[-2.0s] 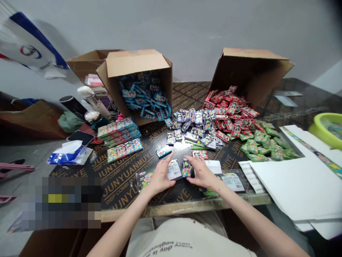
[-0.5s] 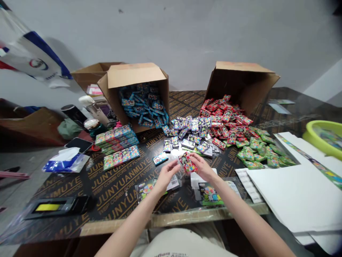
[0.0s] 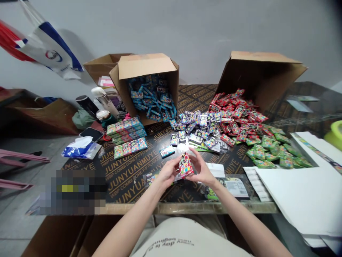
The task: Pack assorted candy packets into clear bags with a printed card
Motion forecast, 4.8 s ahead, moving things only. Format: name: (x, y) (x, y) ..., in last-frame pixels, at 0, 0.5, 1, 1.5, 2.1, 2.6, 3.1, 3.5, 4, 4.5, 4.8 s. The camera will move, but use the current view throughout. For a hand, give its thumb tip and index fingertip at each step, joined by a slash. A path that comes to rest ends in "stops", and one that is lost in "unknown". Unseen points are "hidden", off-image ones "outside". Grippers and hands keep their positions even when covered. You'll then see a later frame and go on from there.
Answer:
clear bag with printed card: (155, 179) (155, 179) (155, 179) (165, 178) (172, 174) (169, 174) (166, 173) (159, 178) (166, 174) (165, 174) (173, 167)
red candy packet: (185, 166) (184, 168) (185, 170) (189, 166) (192, 172) (189, 172) hidden hidden hidden hidden hidden
green candy packet: hidden hidden hidden hidden hidden hidden (243, 145) (190, 170) (190, 171) (186, 172) (179, 151)
left hand: (182, 157)/(186, 159) (185, 166)/(183, 167) (185, 168)/(183, 165) (181, 174)/(177, 161) (176, 185)/(176, 159) (175, 180)/(180, 161) (181, 184)/(188, 170) (194, 163)/(196, 167) (171, 185)/(172, 159) (168, 184)/(171, 157) (178, 171)/(168, 153)
right hand: (187, 179)/(190, 149) (187, 180)/(186, 153) (186, 180)/(179, 157) (191, 176)/(190, 155) (192, 187)/(190, 157) (236, 154)/(242, 139) (240, 153)/(244, 137) (192, 186)/(196, 152) (192, 180)/(191, 162) (190, 184)/(186, 161) (188, 155)/(194, 142)

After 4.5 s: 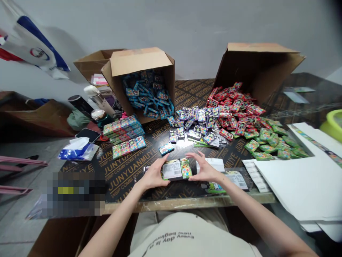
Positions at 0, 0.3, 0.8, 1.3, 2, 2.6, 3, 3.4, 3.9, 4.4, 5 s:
clear bag with printed card: (165, 171) (173, 164) (183, 177) (188, 178) (190, 177) (190, 178) (188, 179) (187, 179) (182, 175) (163, 177) (176, 176)
green candy packet: (186, 168) (178, 147) hidden hidden hidden hidden hidden hidden hidden hidden hidden
left hand: (169, 181)/(170, 155) (178, 168)/(168, 150) (174, 156)/(175, 154) (183, 157)/(182, 155) (184, 160)/(192, 159) (186, 161)/(190, 159) (186, 161)/(186, 161) (181, 163)/(183, 165) (173, 160)/(176, 156) (175, 189)/(177, 173) (172, 162)/(173, 155)
right hand: (190, 180)/(186, 157) (188, 152)/(193, 138) (190, 153)/(191, 143) (193, 154)/(191, 154) (212, 154)/(210, 153) (209, 161)/(208, 162) (206, 151)/(207, 153) (184, 158)/(188, 159) (195, 148)/(194, 146) (203, 161)/(203, 161) (197, 153)/(198, 147)

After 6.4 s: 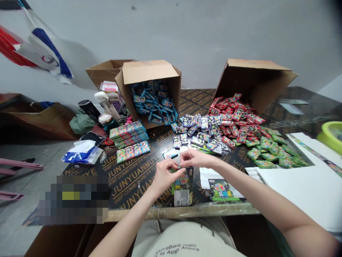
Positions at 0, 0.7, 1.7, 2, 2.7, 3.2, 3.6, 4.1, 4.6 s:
clear bag with printed card: (183, 186) (138, 146) (130, 150) stops
clear bag with printed card: (229, 189) (229, 189) (171, 154) (170, 171) (178, 184) (179, 173) (189, 166) (186, 179) (187, 183)
left hand: (183, 169)/(179, 173) (138, 153)/(136, 144) (180, 155)/(159, 147) (169, 162)/(178, 157) (181, 174)/(184, 169) (173, 164)/(172, 174) (185, 181)/(185, 175) (177, 160)/(181, 160) (183, 169)/(182, 165)
right hand: (180, 166)/(185, 166) (229, 156)/(231, 148) (185, 178)/(180, 171) (185, 181)/(181, 166) (186, 169)/(185, 150) (182, 173)/(178, 168) (190, 159)/(190, 153) (192, 160)/(187, 162) (193, 166)/(190, 163)

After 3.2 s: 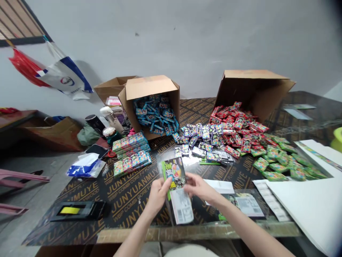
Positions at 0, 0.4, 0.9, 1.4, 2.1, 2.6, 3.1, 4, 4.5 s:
clear bag with printed card: (178, 190) (189, 181) (187, 196) (186, 201) (187, 205) (153, 188) (160, 193) (159, 196) (159, 196)
cardboard box of blue candy: (151, 106) (151, 106) (151, 106) (151, 106) (151, 106) (151, 105) (144, 108) (146, 106) (147, 104)
left hand: (173, 179)/(172, 190) (185, 198)/(186, 191) (177, 174)/(181, 175) (183, 184)/(182, 180) (183, 188)/(184, 191) (134, 184)/(132, 184) (140, 178)/(137, 179) unknown
right hand: (182, 189)/(178, 183) (191, 173)/(191, 166) (193, 174)/(188, 176) (194, 181)/(191, 178) (196, 167)/(191, 171) (174, 111)/(177, 108) (179, 127)/(177, 117) (161, 127)/(162, 121) (172, 139)/(171, 130)

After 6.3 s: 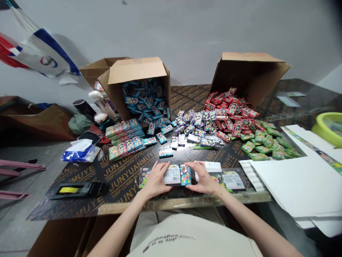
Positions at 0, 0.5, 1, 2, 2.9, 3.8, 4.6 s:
clear bag with printed card: (160, 176) (160, 175) (161, 174) (153, 176) (159, 173) (164, 175) (162, 176)
red candy packet: hidden hidden hidden hidden hidden (221, 135) (191, 163)
left hand: (170, 187)/(171, 163) (169, 185)/(169, 162) (170, 184)/(172, 163) (181, 163)/(181, 165) (169, 183)/(168, 156) (175, 179)/(174, 162) (186, 171)/(182, 164)
right hand: (188, 186)/(185, 165) (188, 183)/(185, 164) (185, 183)/(181, 160) (188, 164)/(186, 163) (185, 181)/(184, 158) (222, 137)/(225, 130) (193, 173)/(192, 154)

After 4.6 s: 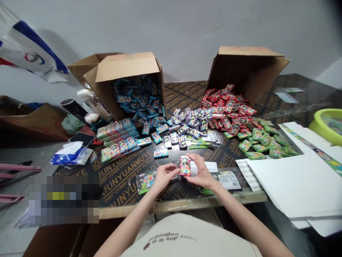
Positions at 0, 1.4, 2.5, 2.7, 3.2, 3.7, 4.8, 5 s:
clear bag with printed card: (154, 180) (161, 178) (165, 172) (166, 172) (160, 173) (157, 173) (164, 167) (174, 178)
red candy packet: (185, 166) (189, 173) (185, 169) hidden hidden hidden hidden hidden
green candy packet: hidden hidden hidden hidden (245, 137) (202, 152) (177, 159) hidden
left hand: (180, 173)/(177, 166) (185, 175)/(184, 165) (170, 183)/(168, 159) (172, 178)/(169, 155) (168, 176)/(168, 161) (178, 164)/(183, 165) (171, 176)/(163, 153) (169, 162)/(169, 157)
right hand: (187, 175)/(186, 156) (192, 183)/(185, 163) (186, 184)/(185, 157) (187, 176)/(187, 157) (238, 148)/(242, 136) (205, 159)/(211, 137) (184, 167)/(184, 146) (181, 150)/(182, 143)

